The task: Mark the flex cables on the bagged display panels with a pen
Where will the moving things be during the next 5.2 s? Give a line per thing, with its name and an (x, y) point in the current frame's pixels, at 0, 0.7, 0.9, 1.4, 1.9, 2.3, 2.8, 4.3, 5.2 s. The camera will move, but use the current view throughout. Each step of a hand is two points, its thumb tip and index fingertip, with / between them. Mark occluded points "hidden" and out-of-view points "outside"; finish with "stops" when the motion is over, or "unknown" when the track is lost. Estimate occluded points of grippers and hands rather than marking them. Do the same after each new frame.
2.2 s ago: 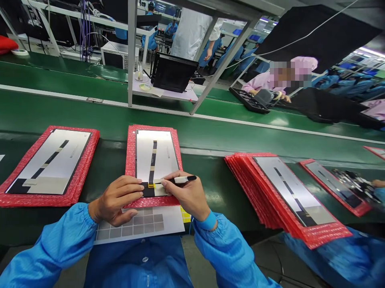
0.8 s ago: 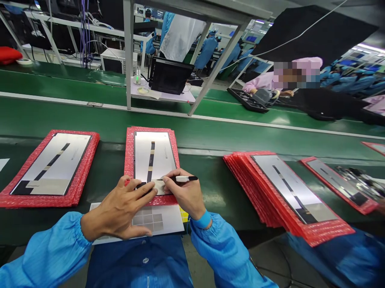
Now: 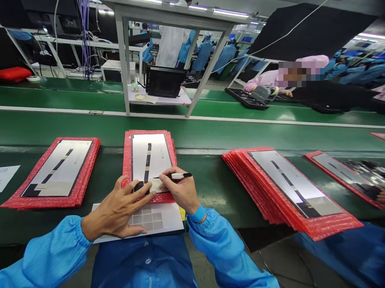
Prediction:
black and white pen tool: (177, 176) (178, 177) (195, 191) (179, 214) (178, 214) (178, 214) (181, 215) (199, 210) (175, 177)
gray tape patch: hidden hidden hidden hidden hidden hidden hidden (164, 214) (145, 182)
left hand: (144, 226)/(155, 193) (145, 223)/(152, 189) (144, 219)/(153, 203) (156, 245)/(163, 222) (158, 250)/(164, 223) (159, 251)/(164, 223) (155, 254)/(163, 222) (155, 247)/(163, 225) (138, 204)/(142, 192)
right hand: (159, 174)/(162, 178) (158, 174)/(162, 177) (175, 185)/(176, 182) (167, 214)/(167, 214) (166, 213)/(166, 214) (166, 213)/(166, 214) (168, 215)/(169, 215) (181, 209)/(183, 209) (158, 178)/(163, 182)

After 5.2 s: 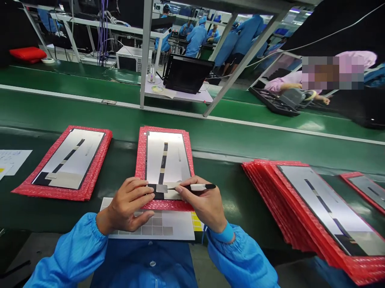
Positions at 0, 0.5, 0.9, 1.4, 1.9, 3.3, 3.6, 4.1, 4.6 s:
black and white pen tool: (196, 187) (195, 187) (194, 186) (193, 187) (192, 187) (202, 187) (203, 188) (202, 187) (219, 178)
left hand: (151, 211)/(156, 198) (150, 208)/(156, 197) (153, 213)/(158, 196) (156, 213)/(161, 196) (155, 222)/(164, 195) (166, 241)/(172, 194) (146, 221)/(157, 194) (168, 232)/(172, 191) (142, 170)/(135, 161)
right hand: (175, 185)/(180, 189) (175, 185)/(179, 189) (176, 185)/(179, 189) (176, 186)/(178, 190) (176, 186)/(178, 190) (183, 181)/(186, 186) (184, 182)/(188, 186) (183, 181)/(186, 186) (207, 181)/(202, 180)

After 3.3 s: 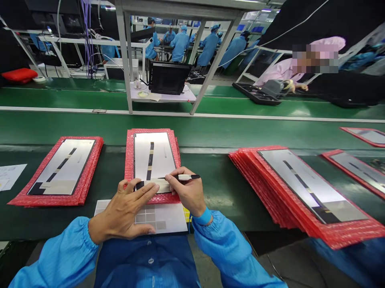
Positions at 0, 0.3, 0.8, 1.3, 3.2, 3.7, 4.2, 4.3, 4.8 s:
black and white pen tool: (183, 178) (184, 177) (183, 178) (198, 168) hidden (230, 188) (223, 190) (217, 191) (205, 197)
display panel on red bubble bag: (152, 163) (152, 163) (152, 163) (154, 164) (65, 163) (63, 168) (71, 169) (76, 168) (76, 168)
left hand: (154, 231)/(157, 187) (136, 215)/(143, 188) (157, 222)/(158, 184) (130, 169)/(125, 162) (52, 165)/(56, 159) (52, 168)/(53, 166) (82, 154)/(80, 147) (96, 147)/(94, 141) (99, 142)/(96, 138)
right hand: (166, 174)/(170, 179) (166, 174)/(171, 178) (165, 174)/(170, 179) (188, 171)/(184, 172) unknown

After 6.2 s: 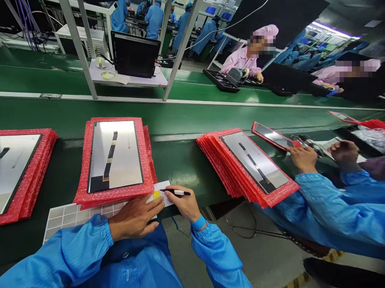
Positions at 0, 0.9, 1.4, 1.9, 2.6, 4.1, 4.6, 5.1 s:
black and white pen tool: (177, 193) (178, 194) (178, 194) (178, 193) (175, 182) (133, 172) (136, 171) (137, 170)
yellow tape piece: (157, 193) (157, 193) (157, 193) (157, 193) (141, 184) (110, 177) (111, 177) (105, 177)
left hand: (156, 224)/(165, 205) (155, 223)/(164, 206) (156, 223)/(165, 207) (155, 222)/(165, 206) (144, 247)/(152, 237) (94, 206)/(104, 183) (100, 216)/(112, 184) (83, 216)/(98, 170)
right hand: (166, 192)/(164, 189) (166, 193)/(165, 192) (166, 192)/(165, 192) (166, 192)/(166, 192) (154, 181)/(162, 181) (116, 172)/(124, 175) (119, 170)/(127, 172) (120, 168)/(128, 171)

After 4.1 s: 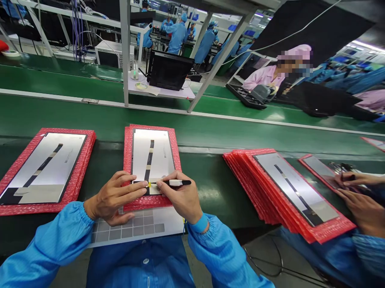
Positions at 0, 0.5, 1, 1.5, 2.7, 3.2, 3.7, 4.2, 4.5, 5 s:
black and white pen tool: (174, 183) (177, 183) (178, 182) (181, 183) (185, 228) (186, 228) (185, 232) (213, 232) (203, 197) (191, 182)
gray tape patch: hidden hidden hidden hidden hidden (168, 231) (165, 232) (172, 231) (163, 193) (157, 181)
left hand: (133, 211)/(146, 191) (139, 223)/(152, 192) (132, 220)/(141, 177) (146, 224)/(155, 196) (156, 255)/(166, 234) (156, 262)/(167, 233) (152, 264)/(167, 234) (152, 260)/(168, 234) (147, 235)/(156, 225) (140, 217)/(150, 190)
right hand: (158, 181)/(163, 184) (161, 179)/(167, 182) (161, 177)/(167, 181) (162, 177)/(167, 180) (170, 227)/(171, 226) (173, 227)/(173, 226) (170, 232)/(171, 230) (193, 231)/(193, 230) (182, 193)/(185, 194) (173, 179)/(176, 181)

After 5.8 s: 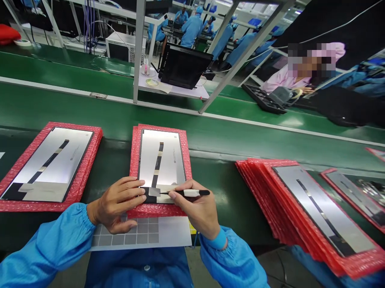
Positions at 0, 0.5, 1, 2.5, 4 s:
black and white pen tool: (189, 193) (189, 192) (188, 191) (197, 192) (201, 194)
gray tape patch: (155, 192) (154, 192) (155, 192) (161, 197) (161, 197)
left hand: (136, 222)/(148, 199) (136, 221)/(148, 199) (135, 227)/(150, 203) (146, 244)/(162, 202) (136, 227)/(158, 206)
right hand: (170, 191)/(175, 194) (170, 190)/(174, 192) (170, 190)/(175, 193) (178, 185)/(183, 191) (183, 188)/(185, 192)

